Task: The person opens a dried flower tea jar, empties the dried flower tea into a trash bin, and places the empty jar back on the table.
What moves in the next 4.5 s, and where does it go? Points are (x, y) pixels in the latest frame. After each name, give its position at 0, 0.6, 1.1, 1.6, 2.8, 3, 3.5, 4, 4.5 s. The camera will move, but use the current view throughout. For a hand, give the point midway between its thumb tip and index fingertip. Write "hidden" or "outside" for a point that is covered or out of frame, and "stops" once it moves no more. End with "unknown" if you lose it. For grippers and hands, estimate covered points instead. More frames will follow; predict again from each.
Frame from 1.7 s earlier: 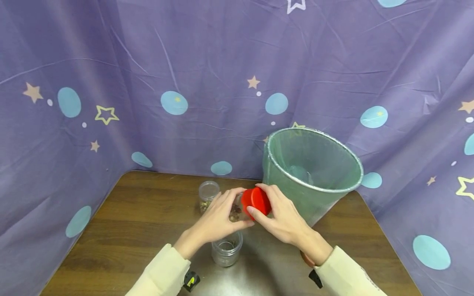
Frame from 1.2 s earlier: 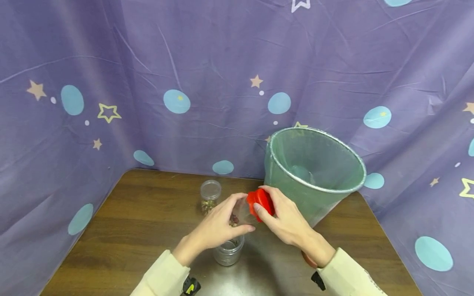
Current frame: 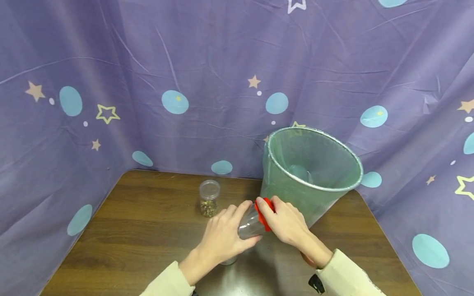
left hand: (250, 221) (247, 224) (249, 228) (252, 232) (247, 223) stops

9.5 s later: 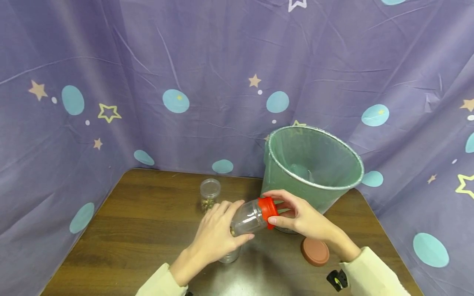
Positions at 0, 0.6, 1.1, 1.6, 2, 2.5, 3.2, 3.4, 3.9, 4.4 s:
red jar lid: (268, 212) (273, 214) (278, 220) (281, 233) (282, 234) (285, 238) (288, 244) (287, 245) (283, 248) (281, 252)
right hand: (261, 208) (266, 208) (268, 213) (270, 227) (270, 228) (272, 233) (275, 240) (274, 241) (271, 244) (270, 248)

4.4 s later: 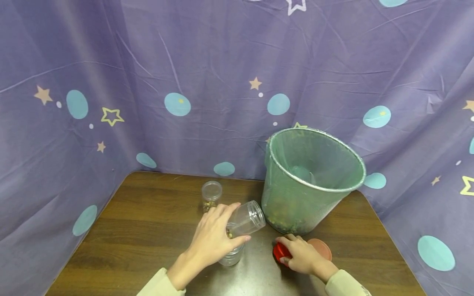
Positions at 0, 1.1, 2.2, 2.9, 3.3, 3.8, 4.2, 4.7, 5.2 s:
clear plastic flower tea jar: (244, 220) (242, 218) (241, 213) (239, 204) (239, 199) (237, 192) (240, 186) (244, 177) (250, 173)
left hand: (239, 220) (238, 218) (236, 214) (233, 205) (232, 200) (230, 193) (233, 187) (236, 179) (244, 174)
right hand: (272, 250) (275, 258) (269, 236) (269, 221) (273, 215) (288, 194) (303, 179) (319, 168) (347, 154)

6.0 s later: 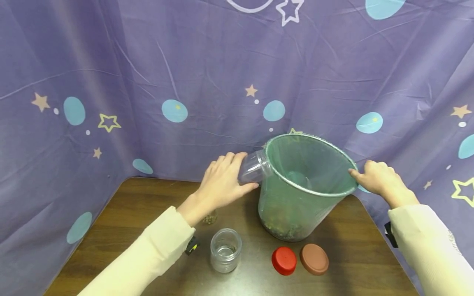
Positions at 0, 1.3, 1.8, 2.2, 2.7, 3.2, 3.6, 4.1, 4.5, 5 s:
clear plastic flower tea jar: (253, 168) (264, 152) (270, 151) (272, 152) (275, 155) (277, 157) (279, 156) (280, 156) (278, 156) (275, 156)
left hand: (245, 169) (257, 151) (262, 152) (259, 152) (262, 150) (260, 149) (263, 148) (265, 147) (263, 150) (260, 154)

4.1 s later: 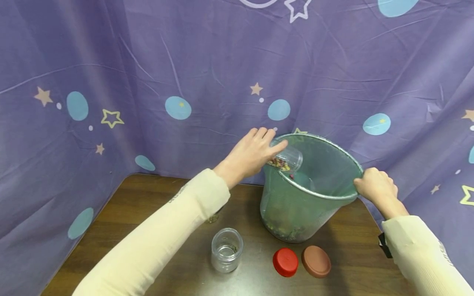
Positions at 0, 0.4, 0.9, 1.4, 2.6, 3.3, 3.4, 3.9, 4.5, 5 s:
left hand: (270, 147) (267, 150) (264, 154) (264, 147) (273, 152) (269, 149) (269, 149) (275, 148) (283, 146) (291, 150)

